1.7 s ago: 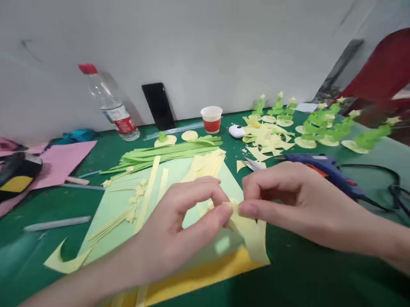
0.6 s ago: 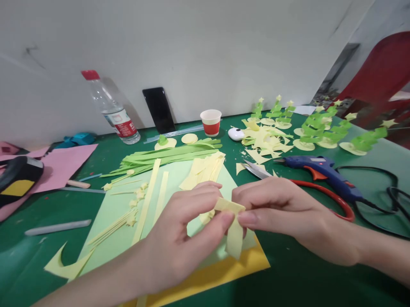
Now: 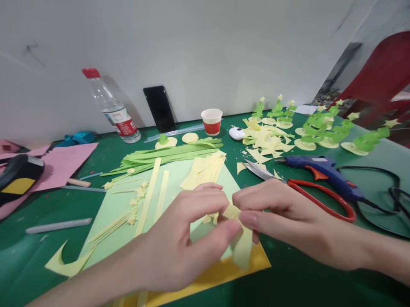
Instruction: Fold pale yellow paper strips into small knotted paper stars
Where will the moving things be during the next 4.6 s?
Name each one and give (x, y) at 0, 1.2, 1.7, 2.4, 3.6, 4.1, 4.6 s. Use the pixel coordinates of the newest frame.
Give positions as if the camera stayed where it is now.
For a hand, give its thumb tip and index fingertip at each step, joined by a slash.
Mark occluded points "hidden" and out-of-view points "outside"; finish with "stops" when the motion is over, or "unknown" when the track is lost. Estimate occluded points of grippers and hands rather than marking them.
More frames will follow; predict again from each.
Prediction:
pale yellow paper strip: (241, 232) (246, 240) (249, 243) (240, 225) (235, 215) (241, 234) (236, 210)
left hand: (235, 216)/(231, 247) (225, 217)/(216, 242) (225, 215)/(221, 240) (239, 208)/(228, 236) (238, 211)/(233, 232) (238, 217)/(227, 248) (223, 207)/(236, 208)
right hand: (232, 216)/(277, 233) (230, 223)/(270, 243) (230, 226)/(263, 248) (235, 193)/(254, 220) (233, 210)/(254, 242) (235, 220)/(270, 254) (235, 195)/(252, 226)

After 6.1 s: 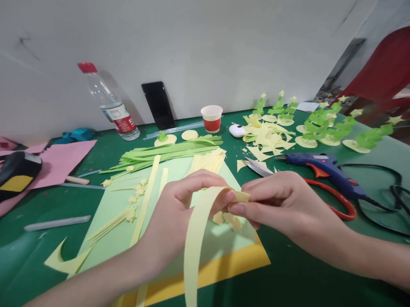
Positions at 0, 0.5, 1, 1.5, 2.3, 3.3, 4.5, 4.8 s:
pale yellow paper strip: (208, 198) (210, 201) (219, 208) (220, 173) (226, 182) (239, 185) (235, 185) (246, 179)
left hand: (237, 193)/(233, 208) (236, 196)/(235, 204) (231, 200)/(238, 204) (221, 185)/(233, 190) (231, 196)/(241, 205) (222, 202)/(225, 219) (223, 202)/(222, 228) (227, 197)/(233, 224)
right hand: (229, 202)/(258, 237) (228, 207)/(257, 236) (237, 220)/(252, 225) (238, 194)/(259, 213) (234, 205)/(250, 233) (235, 196)/(256, 221) (237, 192)/(248, 204) (228, 200)/(237, 206)

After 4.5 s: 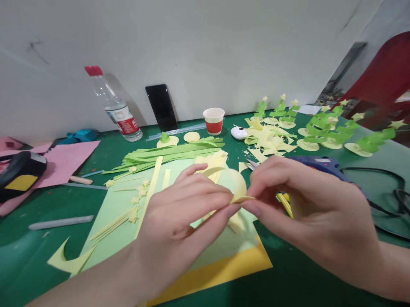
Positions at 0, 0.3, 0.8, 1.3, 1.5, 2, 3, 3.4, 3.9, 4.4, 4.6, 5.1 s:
pale yellow paper strip: (239, 188) (249, 182) (248, 182) (249, 193) (245, 192) (243, 189) (231, 188) (216, 178) (217, 181) (220, 184) (224, 186) (259, 215)
left hand: (227, 204)/(226, 230) (231, 200)/(237, 226) (235, 208)/(230, 245) (220, 210)/(233, 251) (226, 209)/(225, 247) (218, 197)/(209, 239) (232, 195)/(231, 213) (222, 184)/(223, 192) (227, 186)/(224, 196) (228, 191)/(224, 205) (224, 190)/(235, 202) (223, 208)/(245, 200)
right hand: (241, 194)/(252, 206) (232, 202)/(240, 208) (236, 203)/(257, 221) (234, 215)/(259, 232) (234, 210)/(253, 230) (244, 196)/(230, 215) (237, 202)/(246, 224) (238, 195)/(231, 193) (245, 202)/(230, 203) (232, 200)/(237, 227) (236, 204)/(259, 240) (245, 209)/(269, 229)

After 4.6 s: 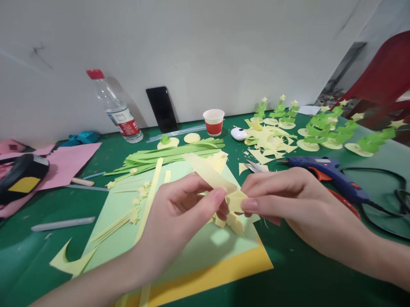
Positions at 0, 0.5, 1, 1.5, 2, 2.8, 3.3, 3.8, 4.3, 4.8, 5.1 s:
pale yellow paper strip: (224, 187) (259, 215) (246, 177) (248, 181) (254, 172) (247, 215) (240, 214) (248, 216) (214, 185) stops
left hand: (224, 191)/(235, 202) (223, 209)/(244, 201) (225, 189)/(238, 197) (227, 183)/(232, 191) (228, 193)/(228, 225) (226, 189)/(217, 224) (219, 182)/(220, 215) (223, 195)/(235, 199) (226, 190)/(231, 203) (225, 190)/(229, 198) (225, 188)/(230, 195)
right hand: (236, 204)/(258, 240) (245, 209)/(269, 229) (235, 197)/(230, 206) (236, 190)/(260, 218) (227, 198)/(231, 213) (245, 192)/(225, 198) (245, 192)/(232, 198) (240, 191)/(232, 204) (236, 191)/(235, 201) (244, 194)/(229, 200) (236, 194)/(232, 197)

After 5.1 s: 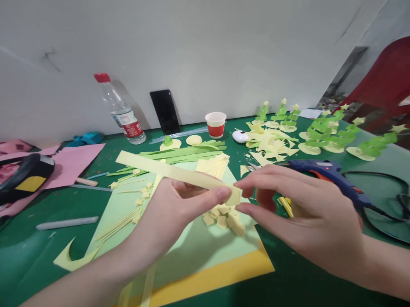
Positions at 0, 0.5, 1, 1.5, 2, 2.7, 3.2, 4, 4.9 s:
pale yellow paper strip: (215, 184) (220, 184) (258, 213) (260, 203) (256, 186) (253, 189) (245, 182) (241, 186) (220, 185)
left hand: (228, 190)/(233, 196) (227, 194)/(238, 203) (227, 199)/(249, 201) (231, 202)/(248, 211) (236, 198)/(243, 208) (222, 198)/(228, 233) (221, 194)/(224, 223) (217, 182)/(223, 207) (230, 191)/(232, 199)
right hand: (238, 196)/(234, 198) (235, 207)/(252, 235) (245, 203)/(264, 238) (236, 199)/(257, 229) (238, 195)/(249, 231) (238, 200)/(240, 226) (238, 197)/(244, 218) (245, 190)/(237, 206) (236, 195)/(231, 199)

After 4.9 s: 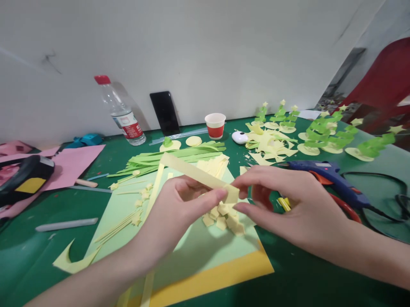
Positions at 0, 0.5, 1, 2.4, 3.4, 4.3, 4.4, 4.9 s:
pale yellow paper strip: (219, 186) (220, 186) (221, 188) (247, 186) (238, 193) (232, 194) (228, 194) (228, 198)
left hand: (229, 192)/(231, 200) (229, 190)/(232, 195) (232, 197)/(231, 201) (234, 197)/(233, 223) (216, 179)/(217, 205) (235, 202)/(235, 215) (235, 202)/(237, 214) (234, 198)/(244, 212)
right hand: (235, 197)/(230, 200) (243, 197)/(237, 208) (233, 203)/(248, 226) (236, 201)/(239, 221) (244, 193)/(238, 209) (242, 208)/(248, 221) (242, 205)/(247, 218) (241, 198)/(242, 210)

